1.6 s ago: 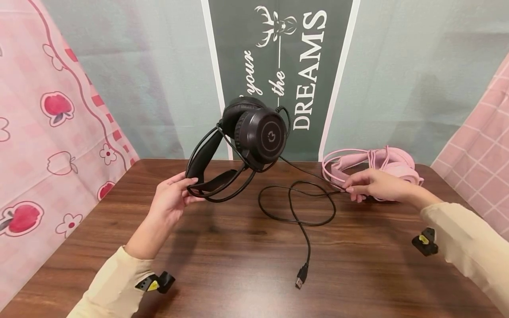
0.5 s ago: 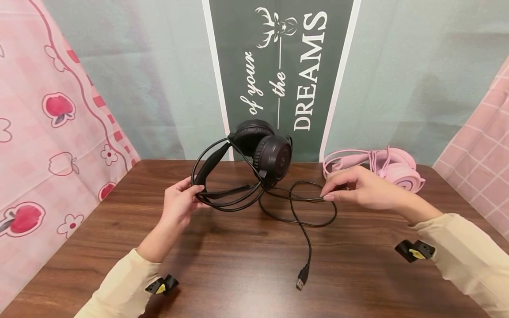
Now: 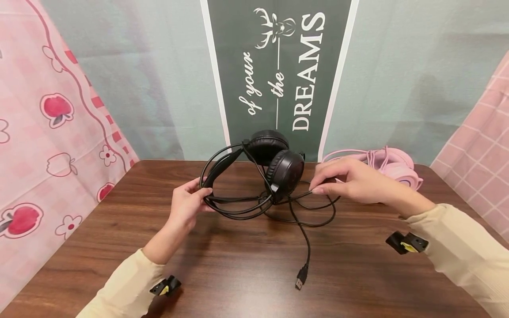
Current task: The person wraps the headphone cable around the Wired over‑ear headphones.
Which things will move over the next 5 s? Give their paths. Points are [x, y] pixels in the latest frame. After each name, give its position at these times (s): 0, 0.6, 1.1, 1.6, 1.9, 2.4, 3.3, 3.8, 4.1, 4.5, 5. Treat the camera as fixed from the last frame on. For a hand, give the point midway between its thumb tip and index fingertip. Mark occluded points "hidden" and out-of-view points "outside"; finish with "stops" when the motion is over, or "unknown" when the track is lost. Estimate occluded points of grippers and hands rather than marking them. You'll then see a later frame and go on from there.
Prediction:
black wired over-ear headphones: [264, 171] [272, 180] [285, 195] [291, 208] [296, 212] [300, 223] [305, 227] [299, 218] [291, 209] [283, 193] [274, 175]
left hand: [214, 185] [222, 189] [230, 195] [235, 201] [238, 204] [244, 206] [249, 206] [240, 200] [232, 196] [227, 191] [218, 186]
right hand: [320, 194] [302, 182] [302, 185] [319, 162] [323, 150] [324, 148] [316, 164] [324, 171] [335, 171] stops

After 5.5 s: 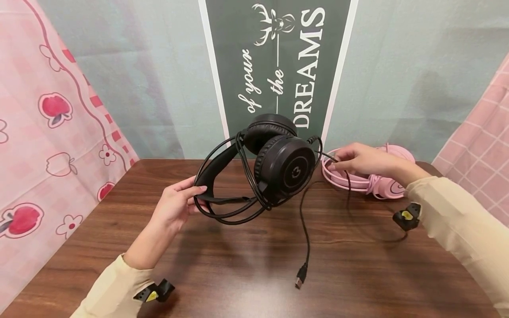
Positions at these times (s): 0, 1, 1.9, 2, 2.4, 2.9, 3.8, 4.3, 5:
black wired over-ear headphones: [264, 165] [233, 149] [233, 156] [235, 157] [240, 155] [247, 161] [264, 178] [273, 187] [282, 193]
left hand: [210, 182] [186, 179] [189, 186] [191, 186] [196, 185] [203, 186] [215, 191] [223, 195] [229, 197]
right hand: [344, 171] [374, 177] [355, 193] [350, 197] [334, 211] [318, 210] [310, 189] [311, 182] [320, 153]

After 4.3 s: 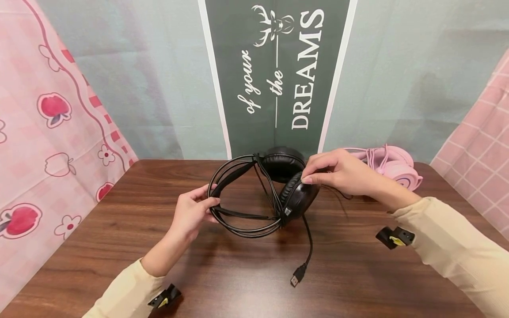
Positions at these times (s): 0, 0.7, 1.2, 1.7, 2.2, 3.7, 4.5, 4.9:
black wired over-ear headphones: [272, 187] [281, 194] [283, 195] [287, 200] [287, 205] [299, 216] [285, 196] [271, 175]
left hand: [222, 195] [228, 198] [229, 199] [230, 201] [231, 202] [238, 203] [225, 197] [215, 192]
right hand: [310, 183] [319, 153] [321, 140] [324, 145] [328, 137] [323, 150] [346, 157] [351, 162]

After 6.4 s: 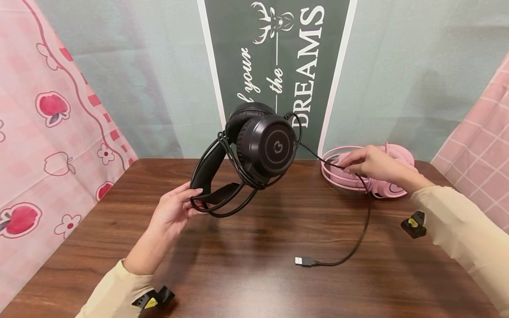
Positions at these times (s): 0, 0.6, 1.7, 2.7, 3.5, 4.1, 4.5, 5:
black wired over-ear headphones: [251, 154] [250, 154] [242, 147] [244, 155] [255, 158] [258, 162] [261, 164] [265, 167]
left hand: [205, 186] [204, 185] [197, 180] [201, 185] [211, 184] [214, 186] [218, 188] [221, 189]
right hand: [351, 170] [350, 186] [368, 153] [323, 197] [304, 201] [299, 194] [296, 190] [295, 188]

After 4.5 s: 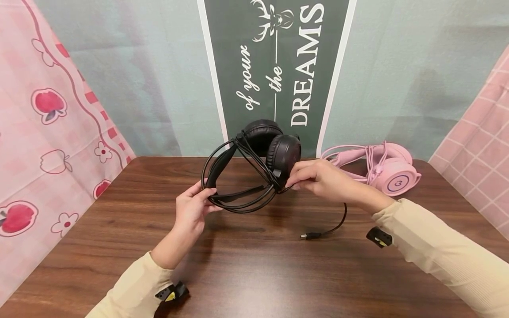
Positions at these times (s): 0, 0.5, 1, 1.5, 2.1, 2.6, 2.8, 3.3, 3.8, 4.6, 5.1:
black wired over-ear headphones: [261, 163] [264, 165] [267, 166] [268, 169] [273, 173] [281, 179] [285, 181] [293, 188] [299, 192] [302, 196] [288, 189]
left hand: [217, 186] [220, 187] [223, 188] [224, 189] [227, 192] [232, 194] [234, 195] [240, 196] [247, 198] [251, 202] [242, 198]
right hand: [296, 188] [295, 186] [298, 179] [301, 166] [309, 151] [320, 136] [322, 131] [321, 126] [311, 127] [300, 137] [321, 140]

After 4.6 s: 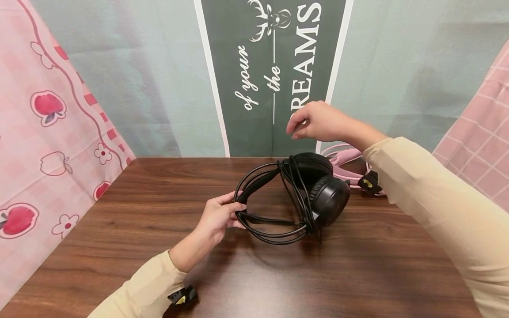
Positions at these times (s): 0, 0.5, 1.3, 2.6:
black wired over-ear headphones: [301, 195] [287, 189] [279, 182] [287, 174]
left hand: [250, 202] [241, 198] [237, 188] [250, 181]
right hand: [298, 136] [319, 140] [339, 172] [350, 181]

